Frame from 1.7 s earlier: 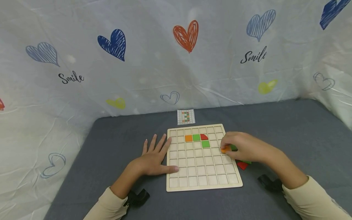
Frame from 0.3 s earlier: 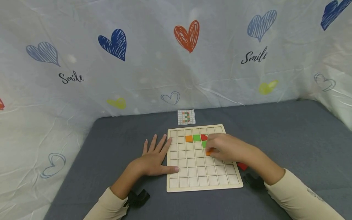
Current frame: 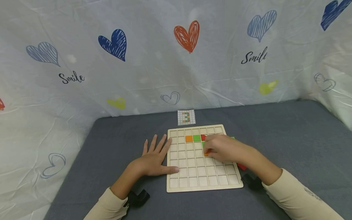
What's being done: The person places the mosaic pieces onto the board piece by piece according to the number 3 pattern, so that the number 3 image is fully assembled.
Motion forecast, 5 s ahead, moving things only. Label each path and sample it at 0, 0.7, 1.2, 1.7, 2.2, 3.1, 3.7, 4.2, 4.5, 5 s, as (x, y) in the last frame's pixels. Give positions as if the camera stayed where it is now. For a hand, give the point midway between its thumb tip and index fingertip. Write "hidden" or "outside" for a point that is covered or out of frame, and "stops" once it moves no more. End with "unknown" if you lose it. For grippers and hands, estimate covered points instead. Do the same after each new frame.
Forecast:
green square tile: (248, 163) (248, 163) (247, 159) (247, 157) (242, 155) (228, 152) (217, 152) (209, 153) (207, 154) (204, 155)
right hand: (206, 156) (225, 151) (244, 162) (245, 158) (240, 157) (228, 154) (215, 154) (208, 155) (206, 155) (204, 155)

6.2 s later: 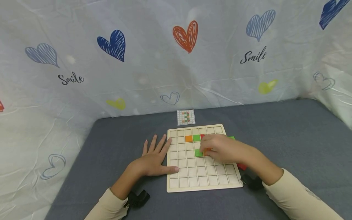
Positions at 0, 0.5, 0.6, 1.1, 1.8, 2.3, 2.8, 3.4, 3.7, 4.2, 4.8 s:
green square tile: (232, 139) (232, 139) (232, 139) (232, 142) (232, 141) (232, 140) (231, 141) (224, 150) (218, 156) (214, 161) (211, 162)
right hand: (204, 153) (230, 141) (230, 142) (232, 141) (233, 140) (231, 140) (231, 142) (224, 151) (220, 156) (215, 161) (213, 162)

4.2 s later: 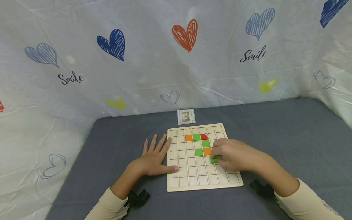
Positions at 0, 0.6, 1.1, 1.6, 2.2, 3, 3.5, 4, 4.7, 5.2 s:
red quarter-circle tile: hidden hidden hidden hidden (243, 164) (246, 171) (246, 168) (247, 166) (228, 169) (216, 171)
right hand: (215, 160) (213, 161) (210, 162) (219, 156) (240, 168) (247, 170) (245, 172) (244, 170) (226, 174) (214, 175)

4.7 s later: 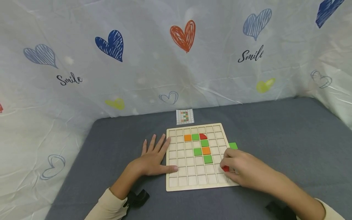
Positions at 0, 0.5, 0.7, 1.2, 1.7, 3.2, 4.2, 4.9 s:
red quarter-circle tile: (226, 169) (214, 171) (213, 171) (210, 170) stops
green square tile: (233, 146) (233, 146) (233, 146) (233, 146) (233, 146) (233, 147) (223, 154) (210, 165)
right hand: (224, 173) (213, 175) (212, 174) (207, 174) (206, 172) (236, 150) (223, 154) (211, 166)

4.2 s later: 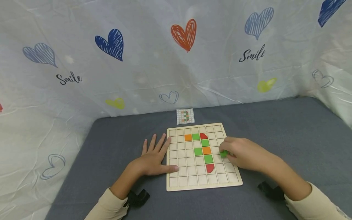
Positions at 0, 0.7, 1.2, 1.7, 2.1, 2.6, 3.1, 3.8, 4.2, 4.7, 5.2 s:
green square tile: (224, 154) (211, 165) (208, 167) (206, 170) (203, 170) stops
right hand: (224, 155) (211, 167) (209, 169) (207, 170) (204, 171) (203, 174) (205, 173) (212, 171) (208, 174) (202, 173) (207, 175)

